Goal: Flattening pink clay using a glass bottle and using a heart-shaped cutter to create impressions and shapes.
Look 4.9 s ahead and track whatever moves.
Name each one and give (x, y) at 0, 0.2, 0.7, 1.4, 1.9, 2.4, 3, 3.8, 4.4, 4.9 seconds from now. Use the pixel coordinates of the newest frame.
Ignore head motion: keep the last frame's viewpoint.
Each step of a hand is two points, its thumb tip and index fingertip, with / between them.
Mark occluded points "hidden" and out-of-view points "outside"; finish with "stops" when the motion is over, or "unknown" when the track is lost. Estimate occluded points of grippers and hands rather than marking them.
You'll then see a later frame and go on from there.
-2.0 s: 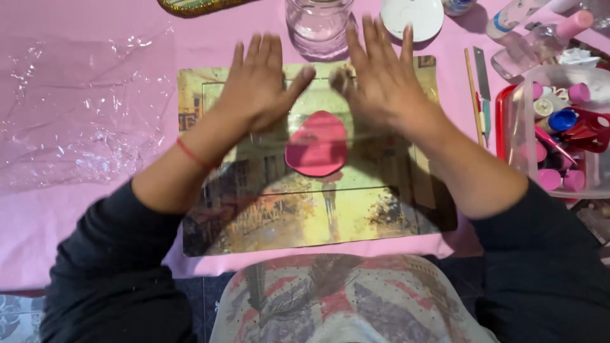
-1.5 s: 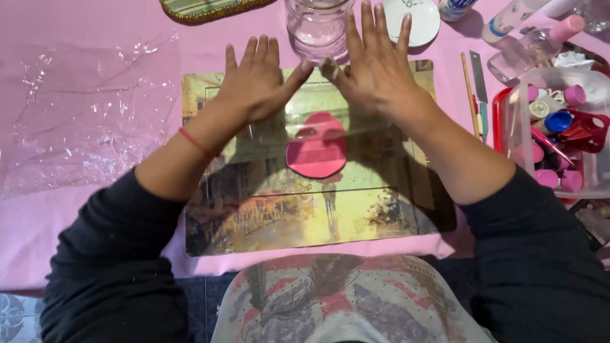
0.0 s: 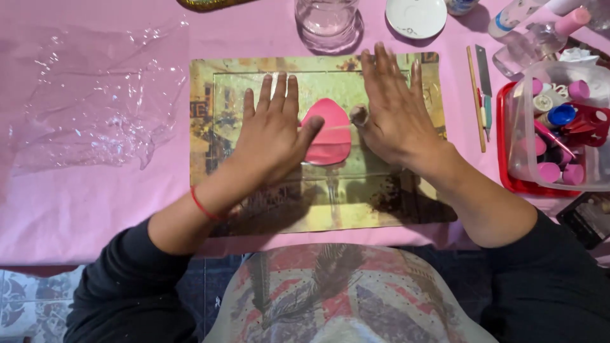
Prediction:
clear glass bottle with red cap: (334, 152) (330, 139) (335, 143) (333, 152) (335, 153) (330, 167) (316, 137) (316, 134) (318, 141) (318, 125)
left hand: (320, 117)/(289, 77) (318, 94)/(288, 69) (321, 104)/(291, 79) (324, 123)/(292, 96) (325, 117)/(295, 84) (312, 192)/(289, 134) (309, 131)/(263, 78) (295, 84)/(267, 46) (307, 109)/(270, 70) (304, 89)/(264, 50)
right hand: (353, 112)/(367, 49) (349, 87)/(367, 30) (343, 95)/(355, 46) (343, 106)/(356, 54) (349, 96)/(360, 47) (351, 194)/(361, 126) (327, 125)/(342, 64) (317, 67)/(344, 14) (320, 92)/(348, 29) (320, 71)/(348, 7)

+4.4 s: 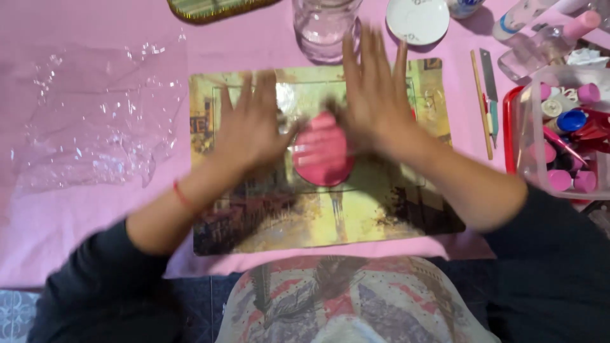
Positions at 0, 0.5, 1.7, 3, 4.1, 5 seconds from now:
clear glass bottle with red cap: (320, 151) (320, 134) (320, 138) (330, 176) (328, 159) (328, 161)
left hand: (308, 118)/(268, 77) (305, 98)/(262, 57) (305, 96)/(261, 54) (334, 192)/(285, 131) (318, 160)/(280, 108) (321, 179)/(300, 119)
right hand: (321, 102)/(349, 33) (320, 81)/(348, 10) (327, 82)/(349, 8) (350, 170)/(359, 104) (337, 155)/(353, 82) (349, 203)/(353, 123)

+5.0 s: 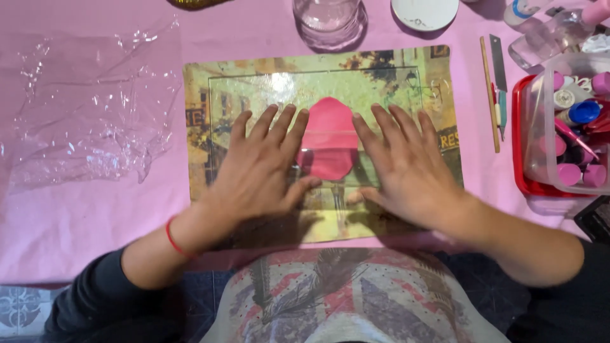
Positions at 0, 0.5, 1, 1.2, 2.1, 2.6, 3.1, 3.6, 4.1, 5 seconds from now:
clear glass bottle with red cap: (330, 158) (331, 115) (332, 129) (330, 116) (326, 126) (346, 110) (492, 40) (511, 59) (451, 75) (330, 144)
left hand: (322, 177)/(300, 115) (322, 67)/(281, 12) (328, 137)/(287, 69) (318, 65)/(280, 18) (324, 102)/(285, 51) (129, 70)/(171, 63) (326, 106)/(331, 97) (342, 123)/(348, 114) (299, 144)/(292, 134) (319, 126)/(298, 99)
right hand: (351, 201)/(356, 118) (335, 77)/(373, 2) (341, 142)/(364, 67) (332, 80)/(364, 5) (336, 99)/(353, 33) (354, 120)/(356, 72) (445, 77)/outside (470, 119)/(573, 22) (441, 134)/(520, 43) (338, 157)/(354, 81)

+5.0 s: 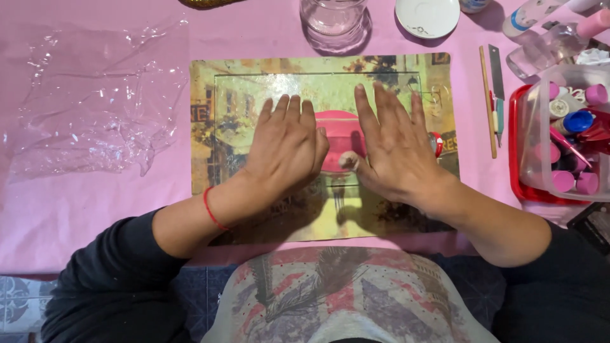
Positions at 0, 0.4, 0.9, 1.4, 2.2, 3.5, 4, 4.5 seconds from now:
clear glass bottle with red cap: (334, 146) (336, 140) (331, 134) (332, 115) (331, 136) (335, 156) (334, 144) (340, 149)
left hand: (324, 127)/(303, 102) (338, 113)/(304, 65) (333, 92)/(301, 51) (326, 68)/(295, 33) (327, 131)/(297, 72) (337, 195)/(310, 129) (336, 149)/(303, 97) (338, 159)/(310, 106)
right hand: (341, 158)/(359, 85) (340, 138)/(368, 69) (335, 117)/(367, 53) (334, 83)/(368, 29) (335, 143)/(367, 65) (349, 193)/(376, 115) (353, 145)/(372, 81) (357, 161)/(377, 96)

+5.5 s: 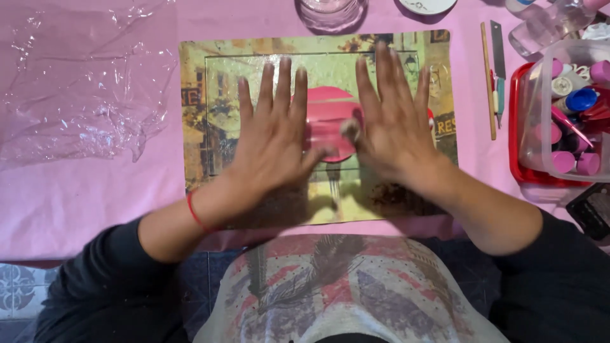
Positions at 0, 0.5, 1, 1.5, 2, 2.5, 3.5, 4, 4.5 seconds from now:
clear glass bottle with red cap: (330, 127) (328, 113) (323, 83) (324, 75) (322, 87) (324, 102) (324, 148) (325, 148) (323, 140)
left hand: (333, 141)/(295, 74) (329, 108)/(296, 41) (315, 24)/outside (309, 10)/outside (310, 27)/outside (317, 77)/(282, 22) (315, 130)/(284, 79) (318, 134)/(287, 81) (324, 126)/(289, 69)
right hand: (343, 123)/(364, 57) (336, 94)/(367, 22) unknown

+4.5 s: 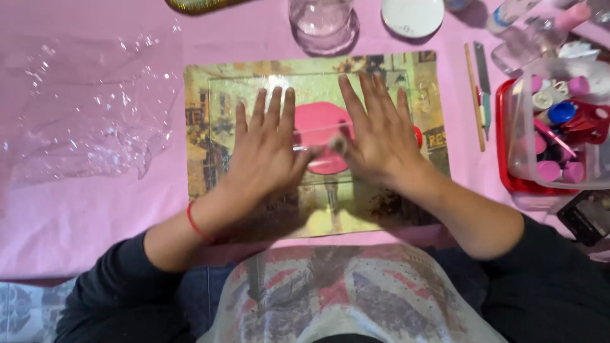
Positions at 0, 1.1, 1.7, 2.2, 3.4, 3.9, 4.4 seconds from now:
clear glass bottle with red cap: (320, 152) (322, 144) (323, 134) (321, 129) (317, 117) (326, 145) (327, 139)
left hand: (320, 138)/(286, 85) (327, 163)/(295, 94) (328, 142)/(296, 74) (320, 123)/(287, 72) (312, 104)/(277, 52) (318, 119)/(283, 68) (315, 100)/(286, 65)
right hand: (331, 135)/(345, 73) (332, 164)/(343, 88) (333, 132)/(353, 64) (329, 122)/(349, 52) (328, 104)/(360, 34) (336, 119)/(361, 54) (335, 106)/(360, 46)

